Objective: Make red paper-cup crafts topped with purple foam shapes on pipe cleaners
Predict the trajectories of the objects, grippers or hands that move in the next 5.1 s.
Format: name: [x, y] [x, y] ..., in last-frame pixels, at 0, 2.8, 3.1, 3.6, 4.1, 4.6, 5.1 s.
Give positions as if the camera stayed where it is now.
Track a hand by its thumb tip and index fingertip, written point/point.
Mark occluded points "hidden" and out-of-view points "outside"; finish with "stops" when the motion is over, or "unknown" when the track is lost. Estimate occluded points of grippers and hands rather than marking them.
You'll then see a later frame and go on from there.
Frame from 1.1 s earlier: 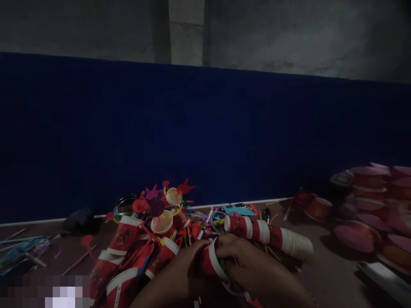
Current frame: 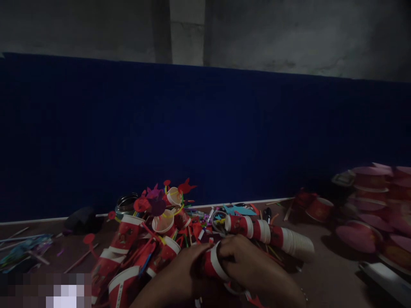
red paper cup with green and purple pipe cleaners: [213, 261] [202, 233] [197, 231] [207, 245] [206, 244] [210, 249] [210, 249]
left hand: [212, 291]/[220, 247] [209, 252]/[198, 222] [211, 252]/[201, 219] [209, 260]/[206, 230] [202, 256]/[202, 227] [201, 255]/[202, 231] [207, 259]/[207, 235]
right hand: [230, 269]/[220, 282] [210, 268]/[192, 246] [204, 280]/[194, 294] [218, 250]/[211, 249] [218, 237]/[220, 254] [222, 246]/[219, 253] [221, 238]/[216, 246]

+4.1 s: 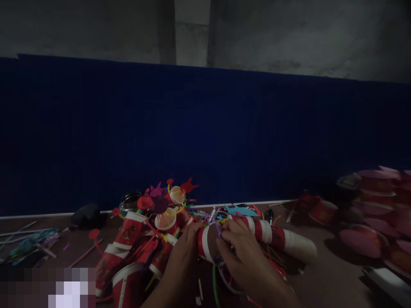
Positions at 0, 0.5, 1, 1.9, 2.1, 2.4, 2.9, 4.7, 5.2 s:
left hand: [204, 254]/[204, 226] [202, 253]/[204, 230] [209, 258]/[208, 234] [212, 263]/[209, 234] [210, 265]/[208, 233] [212, 265]/[210, 234] [211, 267]/[211, 232] [214, 263]/[210, 230] [226, 267]/[218, 235]
right hand: [220, 236]/[222, 252] [224, 245]/[220, 252] [223, 237]/[218, 245] [220, 235]/[218, 248] [221, 237]/[220, 249] [221, 237]/[219, 247] [219, 239]/[218, 249] [219, 239]/[218, 245] [215, 224]/[217, 232]

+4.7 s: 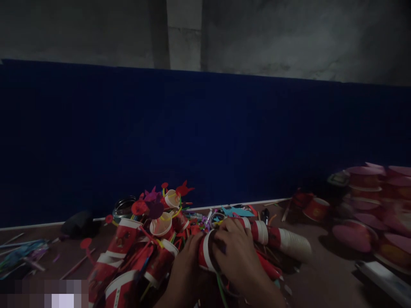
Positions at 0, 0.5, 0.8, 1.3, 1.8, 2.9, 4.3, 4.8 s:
red paper cup with green and purple pipe cleaners: [207, 252] [205, 249] [204, 247] [203, 249] [212, 261] [201, 227] [201, 264] [205, 248]
left hand: [210, 266]/[207, 233] [221, 271]/[213, 237] [209, 245]/[211, 236] [213, 281]/[218, 241] [224, 297]/[223, 244] [185, 224]/[191, 216] [197, 233]/[196, 230] [173, 220]/[185, 215]
right hand: [215, 242]/[213, 248] [210, 227]/[213, 235] [217, 216]/[219, 223] [223, 235]/[217, 217] [207, 243]/[214, 249] [205, 250]/[201, 223] [205, 235]/[200, 244] [208, 223]/[204, 230]

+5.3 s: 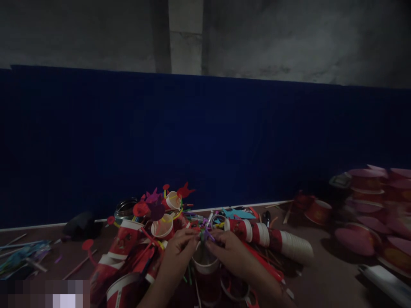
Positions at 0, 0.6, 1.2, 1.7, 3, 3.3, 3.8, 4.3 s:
red paper cup with green and purple pipe cleaners: [206, 269] [197, 269] [193, 264] [186, 268] [195, 265] [195, 266] [202, 267] [204, 270]
left hand: [199, 238]/[204, 238] [191, 228]/[191, 227] [190, 226]/[190, 224] [190, 227]/[191, 229] [192, 227]/[192, 225] [199, 234]/[199, 229] [203, 240]/[206, 230] [201, 237]/[206, 230]
right hand: [205, 242]/[202, 253] [226, 231]/[220, 239] [239, 249]/[233, 248] [240, 259]/[233, 245] [219, 230]/[213, 234] [207, 231]/[200, 238] [202, 241]/[202, 249] [203, 239]/[201, 248]

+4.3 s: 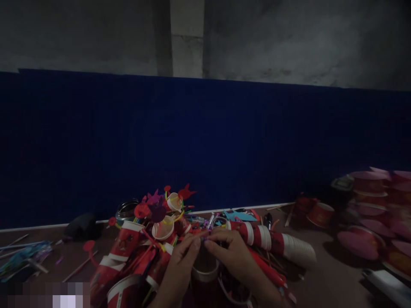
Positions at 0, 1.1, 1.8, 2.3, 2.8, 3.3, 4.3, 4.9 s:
red paper cup with green and purple pipe cleaners: [205, 273] [207, 250] [205, 249] [207, 243] [204, 242] [207, 244] stops
left hand: [202, 239]/[208, 232] [217, 265]/[188, 219] [202, 244]/[185, 218] [200, 252]/[205, 245] outside outside outside outside/[198, 300]
right hand: [204, 242]/[202, 251] [215, 219]/[211, 223] [208, 229]/[203, 218] [207, 230]/[204, 228] [213, 236]/[214, 225] [228, 307]/[208, 288] outside/[204, 300] [207, 289]/[206, 299]

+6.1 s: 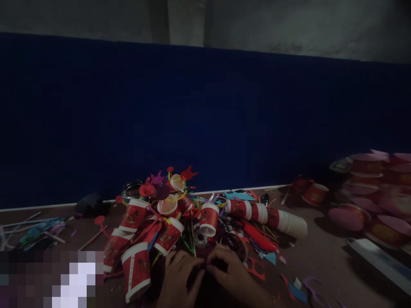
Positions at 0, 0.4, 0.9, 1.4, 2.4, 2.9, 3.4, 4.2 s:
red paper cup with green and purple pipe cleaners: [209, 219] [209, 219] [208, 219] [195, 226] [196, 219] stops
strip of white tape: hidden hidden hidden hidden hidden hidden [221, 219] [211, 215]
left hand: [198, 271]/[203, 263] [197, 268]/[203, 258] [204, 265]/[209, 265] [202, 278]/[207, 273] [206, 278]/[217, 275] unknown
right hand: [208, 264]/[206, 267] [224, 234]/[219, 230] [215, 208]/[215, 202] [198, 213]/[203, 219] [237, 220]/[232, 225] unknown

